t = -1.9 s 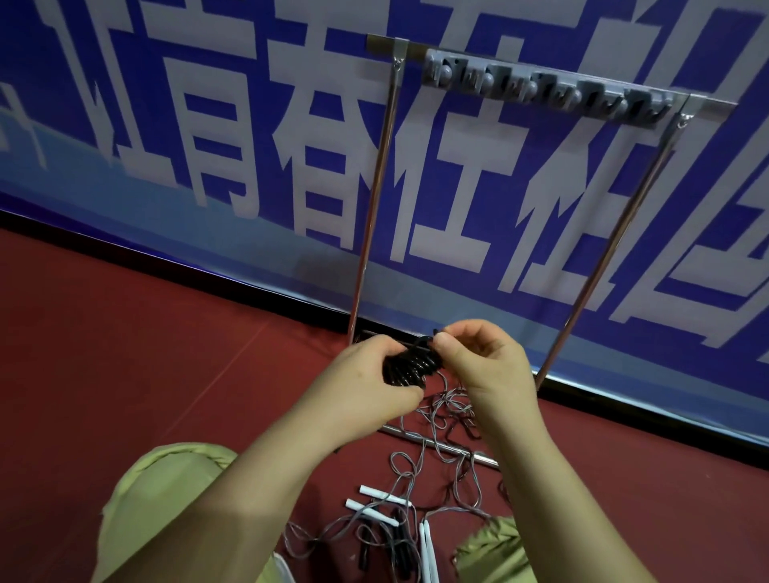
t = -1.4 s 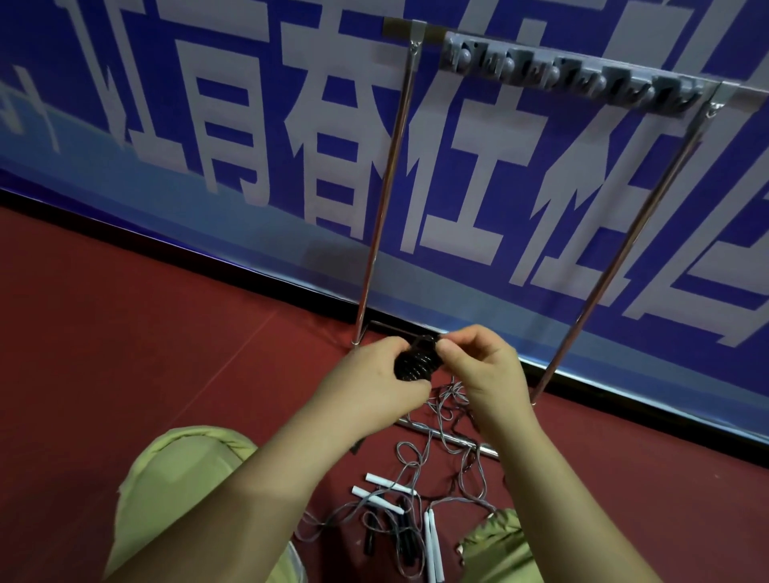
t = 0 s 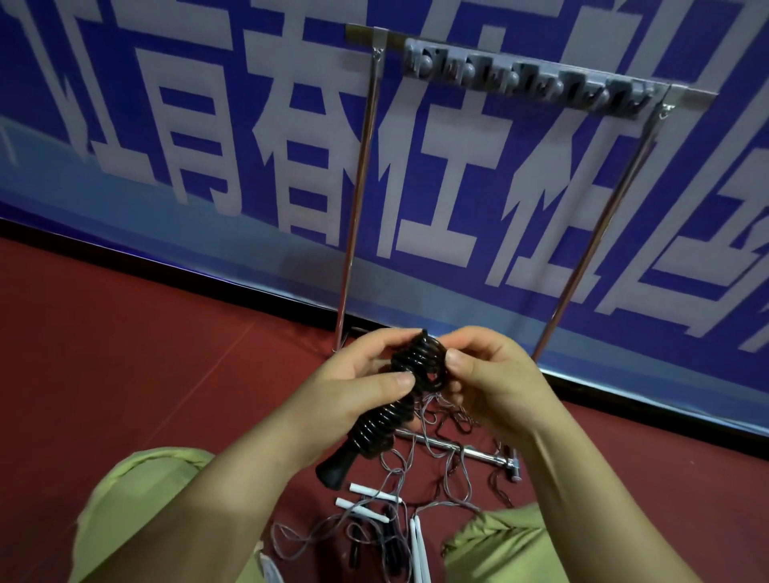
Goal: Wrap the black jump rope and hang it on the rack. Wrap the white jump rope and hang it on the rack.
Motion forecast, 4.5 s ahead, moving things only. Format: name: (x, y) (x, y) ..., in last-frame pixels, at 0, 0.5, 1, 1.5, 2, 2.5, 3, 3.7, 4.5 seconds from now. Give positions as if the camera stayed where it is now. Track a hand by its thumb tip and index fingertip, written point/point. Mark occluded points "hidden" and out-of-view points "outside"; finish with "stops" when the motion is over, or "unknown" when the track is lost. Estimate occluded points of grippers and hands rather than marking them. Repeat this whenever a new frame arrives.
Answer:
black jump rope: (387, 409) (411, 332) (419, 237) (416, 120) (397, 103) (396, 102) (392, 104) (399, 123) (399, 123)
left hand: (416, 390)/(429, 338) (444, 343)/(432, 299) (437, 202)/(430, 231) (419, 83)/(417, 116) (396, 69)/(401, 102) (398, 61)/(397, 94) (390, 59)/(396, 94) (365, 169)/(368, 191) (350, 452)/(357, 458)
right hand: (452, 368)/(433, 355) (421, 275)/(434, 292) (460, 145)/(453, 160) (448, 65)/(431, 85) (422, 50)/(414, 38) (407, 56)/(408, 53) (402, 61)/(410, 54) (389, 167)/(399, 160) (383, 449)/(379, 456)

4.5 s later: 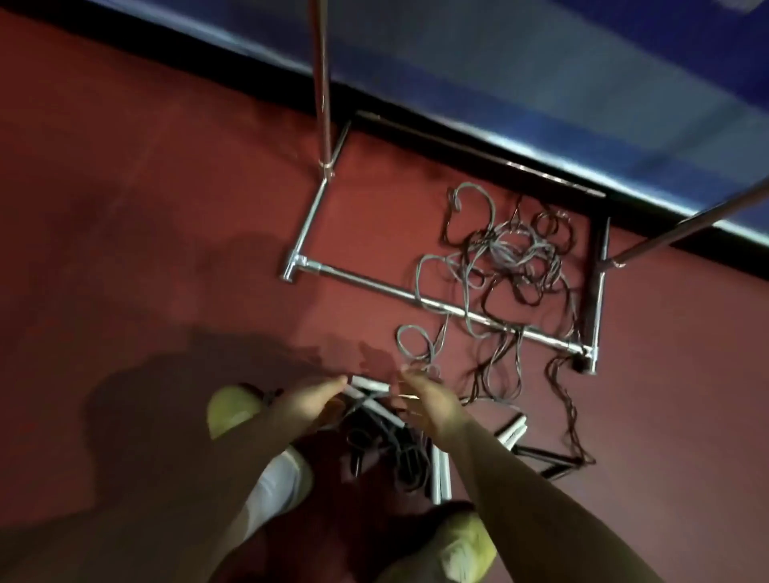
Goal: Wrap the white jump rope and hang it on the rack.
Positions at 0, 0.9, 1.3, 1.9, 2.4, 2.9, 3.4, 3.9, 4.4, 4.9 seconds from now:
white-handled jump rope with gray cord: (375, 396) (366, 380) (432, 325) outside hidden hidden hidden hidden hidden hidden
left hand: (343, 380)/(353, 395) (324, 397)/(330, 406) (365, 347)/(389, 373) unknown
right hand: (399, 370)/(392, 378) (359, 373)/(370, 371) (461, 272)/(447, 281) outside unknown

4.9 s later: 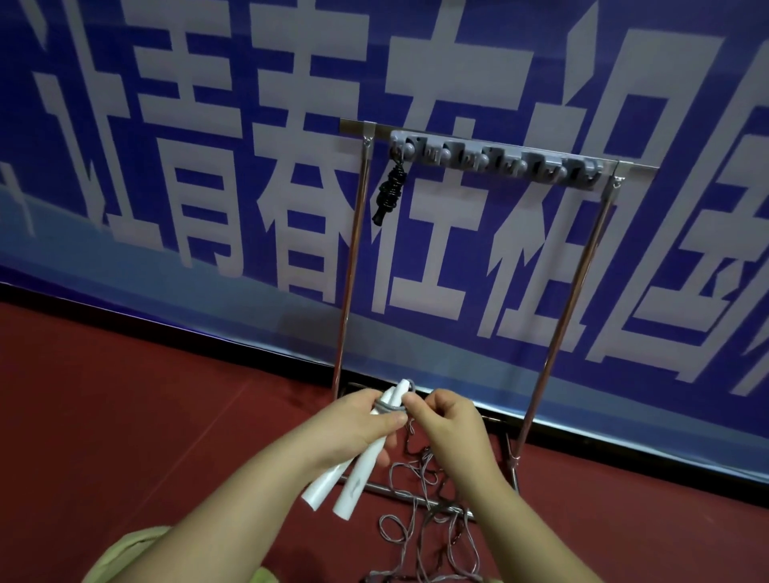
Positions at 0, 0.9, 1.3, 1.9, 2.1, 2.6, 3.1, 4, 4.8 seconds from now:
white-handled jump rope with gray cord: (367, 445) (360, 403) (408, 456) (362, 433) (361, 432) (387, 421) (390, 411) (396, 422) (403, 406)
left hand: (405, 409)/(405, 410) (381, 399)/(364, 407) (433, 461)/(423, 466) (399, 411)/(398, 400) (394, 401)/(395, 396) (406, 418)/(412, 426) (414, 425)/(389, 419) (387, 397)/(402, 458) (411, 418)/(380, 393)
right hand: (402, 393)/(428, 423) (424, 416)/(417, 415) (399, 401)/(404, 405) (413, 392)/(411, 421) (408, 386)/(408, 421) (421, 364)/(426, 398) (428, 371)/(438, 423) (422, 385)/(418, 428) (426, 388)/(424, 430)

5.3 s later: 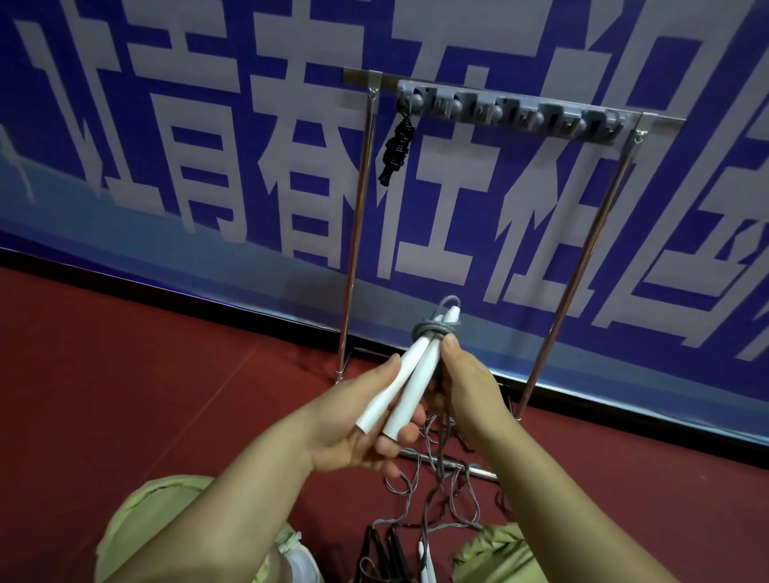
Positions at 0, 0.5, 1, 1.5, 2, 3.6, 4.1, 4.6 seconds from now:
white-handled jump rope with gray cord: (413, 367) (410, 338) (408, 349) (417, 333) (410, 347) (400, 396) (394, 401) (387, 407)
left hand: (403, 357)/(427, 422) (397, 344)/(374, 375) (399, 349)/(407, 371) (413, 333)/(410, 377) (411, 366)/(380, 345) (394, 407)/(381, 397) unknown
right hand: (435, 329)/(416, 377) (426, 336)/(424, 367) (431, 313)/(438, 349) (437, 314)/(433, 343) (427, 316)/(424, 366) (410, 385)/(399, 408) unknown

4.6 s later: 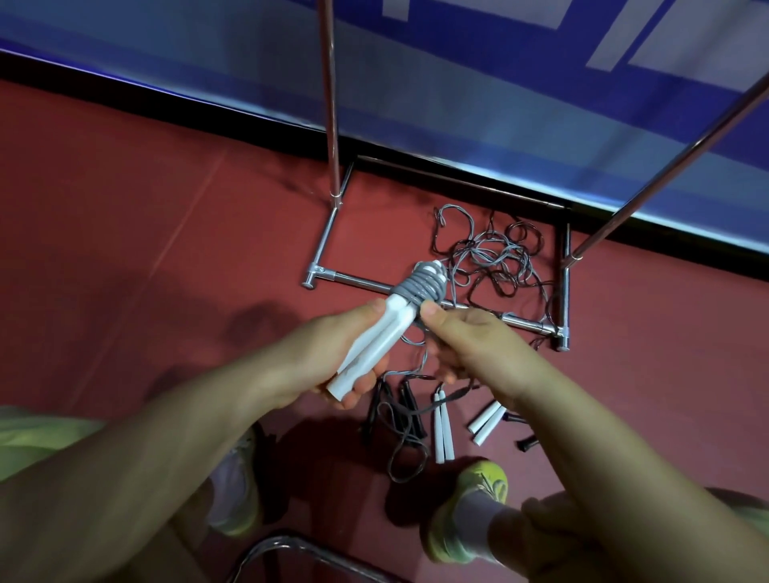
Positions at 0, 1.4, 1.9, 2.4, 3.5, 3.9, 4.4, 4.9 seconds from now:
white-handled jump rope with gray cord: (390, 325) hidden (401, 327) (408, 310) (404, 320) (400, 323) (399, 315) (437, 328)

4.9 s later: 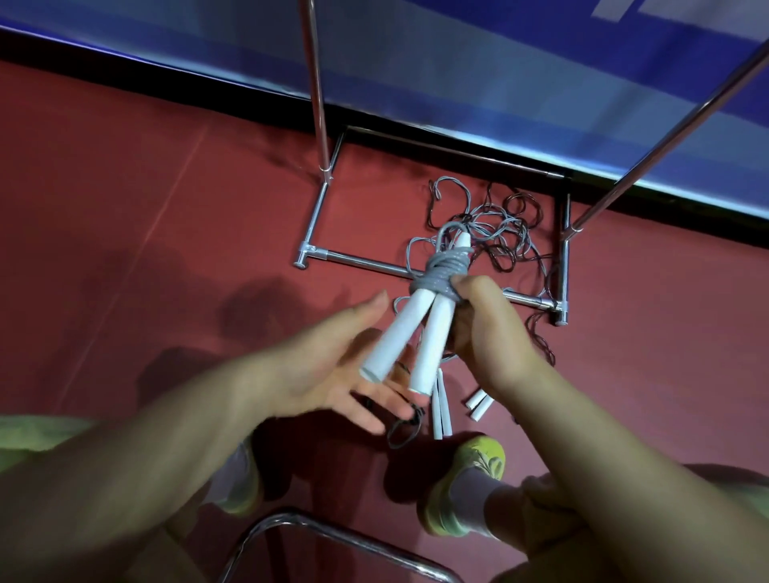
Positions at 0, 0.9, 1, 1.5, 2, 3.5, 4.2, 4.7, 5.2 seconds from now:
white-handled jump rope with gray cord: (429, 308) (399, 291) (401, 290) (400, 301) (408, 311) (395, 302) (412, 309) (396, 317) (404, 309)
left hand: (397, 297)/(427, 366) (386, 296)/(354, 341) (382, 300)/(350, 334) (391, 334)/(359, 305) (375, 273)/(404, 338) (382, 309)/(368, 332) (375, 284)/(423, 375) (382, 298)/(390, 363) (390, 307)/(356, 345)
right hand: (440, 282)/(407, 302) (413, 286)/(431, 340) (414, 285)/(428, 341) (407, 287)/(404, 334) (423, 294)/(423, 322) (414, 285)/(384, 353) (431, 297)/(410, 315) (411, 296)/(406, 339) (406, 295)/(392, 354)

